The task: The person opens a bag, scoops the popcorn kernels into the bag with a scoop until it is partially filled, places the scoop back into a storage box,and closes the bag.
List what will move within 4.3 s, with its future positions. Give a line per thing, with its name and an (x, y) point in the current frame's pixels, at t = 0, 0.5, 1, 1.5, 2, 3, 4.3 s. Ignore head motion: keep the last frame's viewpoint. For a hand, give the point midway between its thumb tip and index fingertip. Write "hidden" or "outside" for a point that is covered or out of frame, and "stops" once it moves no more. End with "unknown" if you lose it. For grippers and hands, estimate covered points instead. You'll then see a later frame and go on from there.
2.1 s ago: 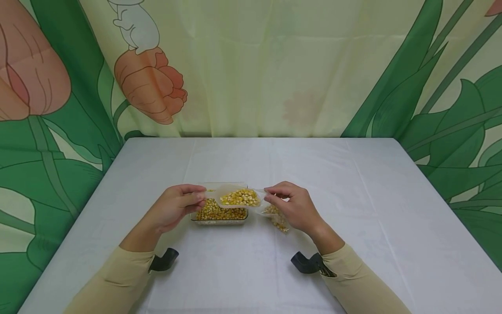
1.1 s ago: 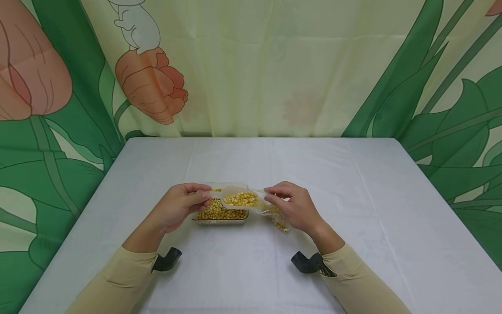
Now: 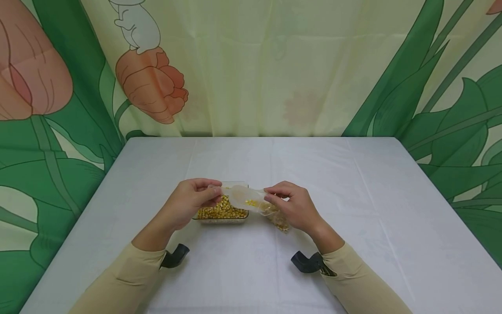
translucent plastic scoop: (244, 197) (244, 197) (238, 195) (229, 193) (211, 192) (192, 196) (203, 201)
left hand: (222, 189) (222, 188) (215, 188) (205, 187) (186, 184) (171, 178) (186, 191)

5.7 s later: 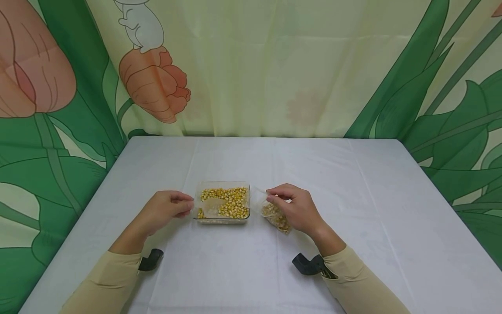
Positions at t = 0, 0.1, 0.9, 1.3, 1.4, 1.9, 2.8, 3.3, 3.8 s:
translucent plastic scoop: (211, 207) (211, 207) (213, 207) (212, 206) (213, 205) (212, 202) (214, 195) (218, 193) (226, 193)
left hand: (195, 205) (195, 205) (195, 203) (194, 202) (194, 202) (193, 200) (190, 195) (194, 193) (201, 193)

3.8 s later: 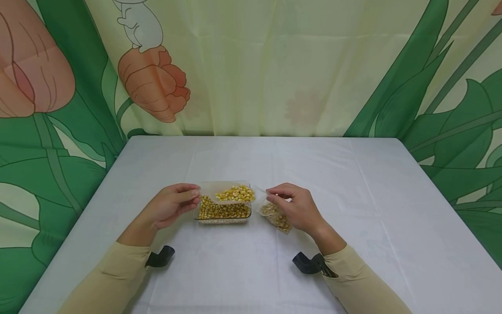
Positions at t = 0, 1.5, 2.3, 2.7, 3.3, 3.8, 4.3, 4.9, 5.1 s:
translucent plastic scoop: (226, 193) (244, 196) (242, 195) (227, 192) (203, 188) (201, 193) (206, 195) (210, 197) (210, 199)
left hand: (201, 193) (222, 189) (218, 188) (202, 183) (178, 176) (181, 179) (188, 183) (191, 189) (192, 193)

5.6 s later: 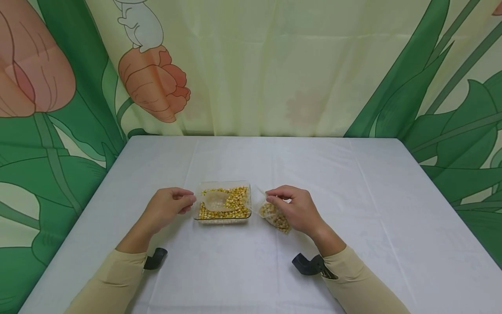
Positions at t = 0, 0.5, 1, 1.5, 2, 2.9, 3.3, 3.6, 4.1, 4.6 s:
translucent plastic scoop: (215, 201) (217, 202) (219, 200) (217, 199) (216, 198) (215, 195) (223, 194) (228, 196) (231, 196) (233, 195)
left hand: (195, 198) (198, 200) (200, 196) (197, 195) (194, 196) (192, 193) (198, 191) (203, 190) (207, 188) (210, 188)

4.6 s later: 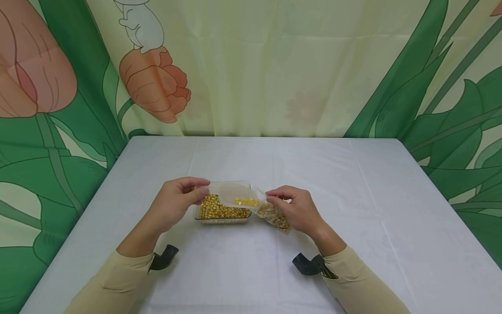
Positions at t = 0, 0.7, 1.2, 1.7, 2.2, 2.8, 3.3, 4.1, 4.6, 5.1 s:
translucent plastic scoop: (234, 194) (231, 191) (212, 193) (205, 198) (210, 202) (216, 204) (219, 206) (218, 204) (216, 202) (215, 199)
left hand: (210, 188) (204, 184) (191, 179) (189, 184) (195, 189) (199, 194) (203, 199) (199, 198) (197, 196) (194, 195)

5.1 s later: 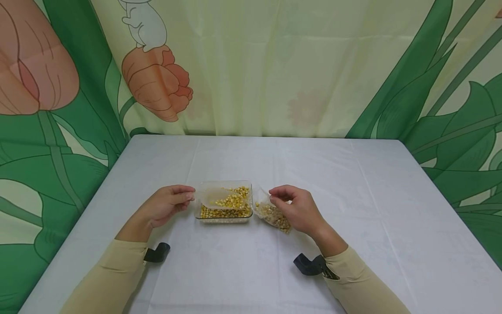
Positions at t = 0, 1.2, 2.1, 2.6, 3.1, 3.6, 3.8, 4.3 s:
translucent plastic scoop: (216, 198) (230, 191) (240, 193) (242, 192) (244, 192) (245, 190) (245, 189) (241, 187)
left hand: (195, 194) (206, 187) (218, 185) (220, 185) (224, 184) (225, 183) (225, 183) (216, 180)

